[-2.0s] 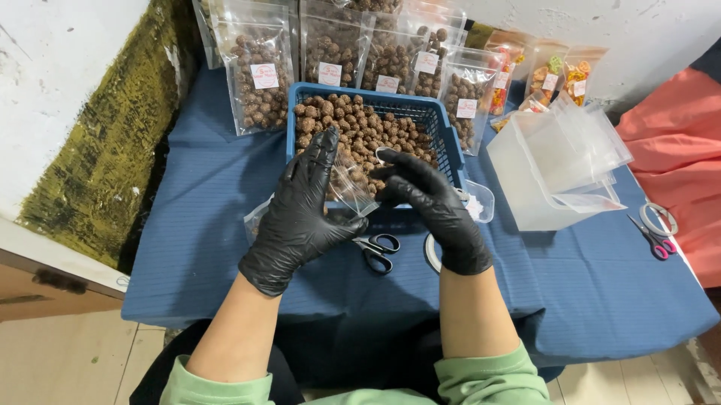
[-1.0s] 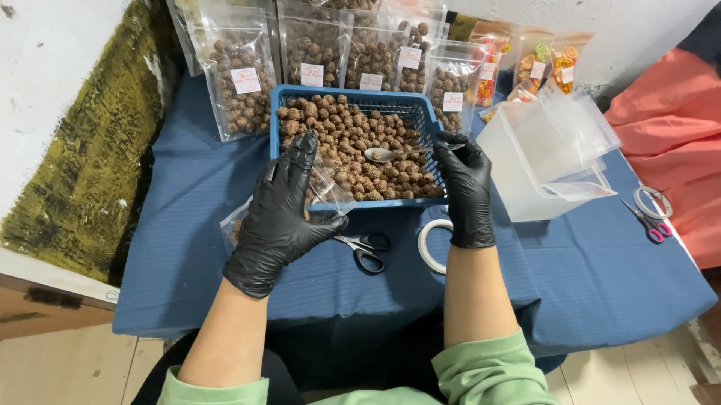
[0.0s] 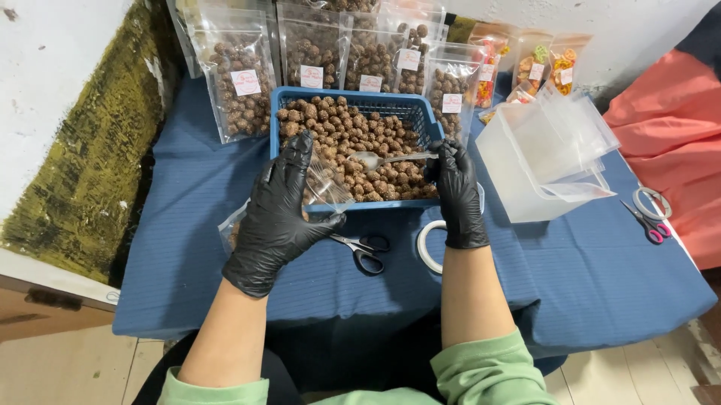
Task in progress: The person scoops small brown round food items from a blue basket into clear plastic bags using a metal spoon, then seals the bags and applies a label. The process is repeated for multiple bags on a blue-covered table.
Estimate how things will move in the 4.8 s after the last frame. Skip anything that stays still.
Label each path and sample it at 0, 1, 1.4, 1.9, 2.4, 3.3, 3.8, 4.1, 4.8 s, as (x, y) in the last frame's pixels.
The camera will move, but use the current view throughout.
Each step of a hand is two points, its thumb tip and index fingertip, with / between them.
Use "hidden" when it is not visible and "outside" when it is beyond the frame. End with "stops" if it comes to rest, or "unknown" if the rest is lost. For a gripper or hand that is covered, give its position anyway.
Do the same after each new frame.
clear zip pouch of brown balls: (308, 199) (310, 202) (313, 200) (312, 200) (313, 200) (311, 195) (303, 187) (369, 148) (365, 150)
metal spoon: (392, 159) (379, 165) (408, 151) (396, 157) (401, 150) (412, 167) (415, 175) stops
left hand: (354, 217)/(312, 141) (357, 212)/(317, 140) (358, 214)/(319, 144) (355, 213)/(317, 139) (355, 213)/(317, 140) (347, 207)/(290, 133) (339, 198)/(259, 131) (358, 220)/(336, 168) (356, 224)/(345, 177)
right hand: (443, 145)/(433, 145) (447, 146)/(434, 145) (470, 134)/(451, 137) (442, 142)/(432, 142) (458, 138)/(451, 135) (442, 183)/(445, 176) (329, 223)/(318, 227) (404, 163)/(408, 151) (359, 221)/(375, 205)

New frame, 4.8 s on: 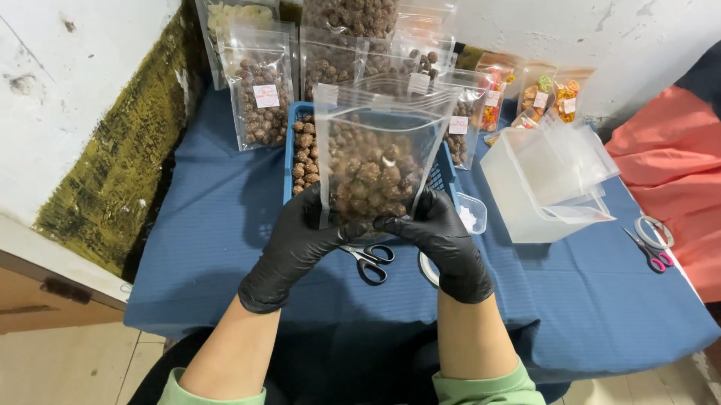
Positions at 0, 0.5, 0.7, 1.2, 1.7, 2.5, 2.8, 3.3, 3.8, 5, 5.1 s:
clear zip pouch of brown balls: (375, 161) (369, 164) (373, 169) (360, 186) (367, 184) (361, 193) (363, 194) (342, 201) (348, 198) (388, 169) (393, 167)
left hand: (363, 229)/(354, 186) (364, 202)/(360, 194) (361, 210)/(339, 230) (355, 236)/(342, 203) (383, 215)/(352, 218) (363, 208)/(350, 189) (366, 206)/(348, 202) (307, 168)/(299, 135) (349, 208)/(332, 171) (372, 223)/(357, 230) (365, 218)/(353, 226)
right hand: (366, 226)/(381, 212) (375, 227)/(389, 221) (362, 219)/(380, 216) (354, 244)/(379, 239) (363, 219)/(383, 216) (355, 212)/(366, 189) (365, 212)/(373, 193) (343, 222)/(351, 200) (339, 215)/(352, 199) (402, 181)/(410, 171) (403, 178)/(412, 168)

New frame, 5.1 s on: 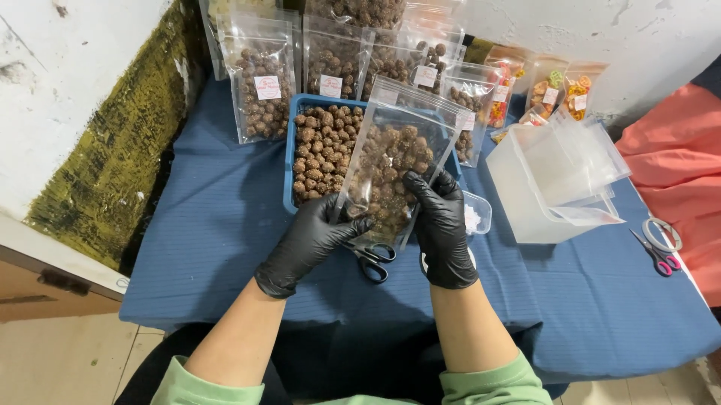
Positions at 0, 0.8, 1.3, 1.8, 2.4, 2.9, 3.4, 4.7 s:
clear zip pouch of brown balls: (397, 164) (351, 202) (358, 219) (357, 234) (357, 233) (358, 226) (356, 223) (371, 224)
left hand: (367, 217)/(354, 225) (350, 196)/(342, 174) (361, 198)/(354, 184) (360, 207)/(353, 199) (361, 204)/(356, 199) (347, 194)/(344, 193) (334, 191)/(331, 193) (346, 198)/(339, 196)
right hand: (407, 176)/(417, 166) (357, 208)/(365, 192) (371, 197)/(378, 179) (368, 212)/(380, 194) (372, 211)/(379, 197) (376, 204)/(389, 188) (389, 198)/(398, 187) (389, 206)/(397, 193)

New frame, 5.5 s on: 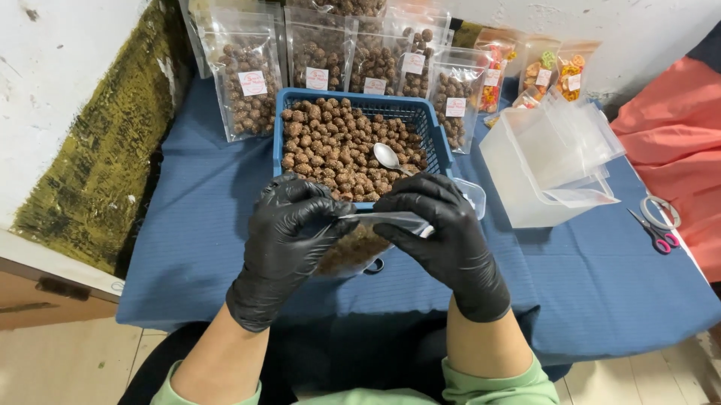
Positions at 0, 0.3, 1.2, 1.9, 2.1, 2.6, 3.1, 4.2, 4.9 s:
clear zip pouch of brown balls: (355, 242) (361, 242) (318, 185) (280, 188) (262, 231) (250, 245) (247, 235) (278, 241) (277, 218)
left hand: (351, 209)/(341, 212) (358, 212)/(352, 219) (263, 156)/(258, 159) (246, 163)/(219, 144) (218, 206)/(203, 196) (210, 218)/(199, 202) (185, 198)/(195, 181) (282, 209)/(276, 188) (230, 191)/(239, 187)
right hand: (372, 222)/(378, 202) (376, 222)/(384, 212) (346, 233)/(363, 227) (325, 231)/(329, 199) (298, 259)/(302, 224) (259, 297)/(252, 256) (285, 271)/(268, 242) (314, 229)/(317, 184) (336, 214)/(341, 198)

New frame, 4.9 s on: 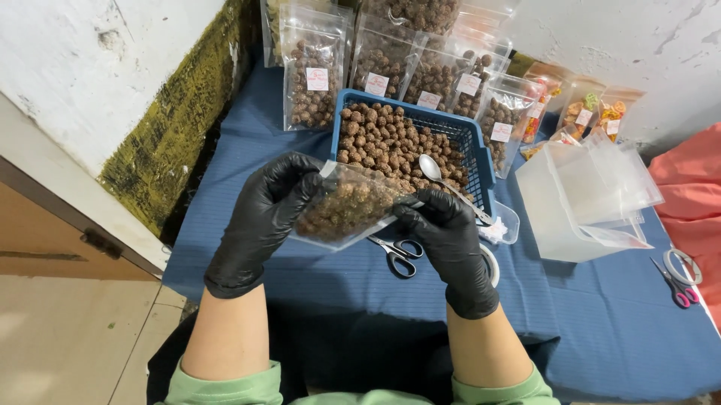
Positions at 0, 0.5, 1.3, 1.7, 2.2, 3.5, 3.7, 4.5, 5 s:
clear zip pouch of brown balls: (349, 206) (300, 251) (313, 241) (333, 238) (333, 238) (333, 238) (315, 240) (313, 246) (313, 246)
small white label with red print: hidden hidden hidden hidden hidden (419, 231) (341, 235) (310, 240) (311, 241)
left hand: (316, 173)/(324, 171) (283, 177)/(274, 173) (313, 189)/(301, 176) (335, 179)/(335, 164) (334, 183)/(331, 171) (327, 199)/(325, 186) (294, 207)/(289, 188) (298, 224)/(298, 199) (297, 223)/(300, 199)
right hand: (396, 212)/(403, 198) (368, 242)/(363, 239) (322, 270)/(312, 232) (530, 224)/(523, 216) (491, 233)/(495, 218) (428, 232)/(427, 223) (345, 239)/(345, 227) (316, 287)/(311, 248) (314, 301)/(313, 251)

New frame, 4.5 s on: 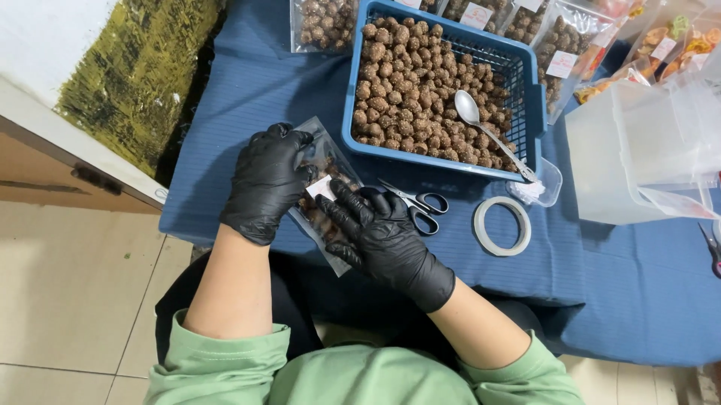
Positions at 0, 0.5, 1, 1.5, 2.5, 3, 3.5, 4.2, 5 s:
roll of clear tape: (502, 226) (502, 226) (502, 226) (502, 226) (502, 226) (502, 224) (478, 222) (406, 182) (419, 196)
left hand: (308, 170)/(308, 140) (306, 168)/(310, 140) (307, 167)/(310, 140) (308, 164)/(308, 138) (319, 112)/(321, 93) (366, 144)/(371, 125) (425, 205)/(435, 169) (405, 201)/(401, 156) (376, 171)/(376, 118)
right hand: (329, 246)/(323, 202) (326, 259)/(325, 204) (328, 256)/(329, 198) (327, 254)/(326, 197) (494, 213)/(494, 189) (529, 250)/(522, 235) (500, 251)/(498, 244) (459, 192)/(459, 167) (433, 184)/(418, 161)

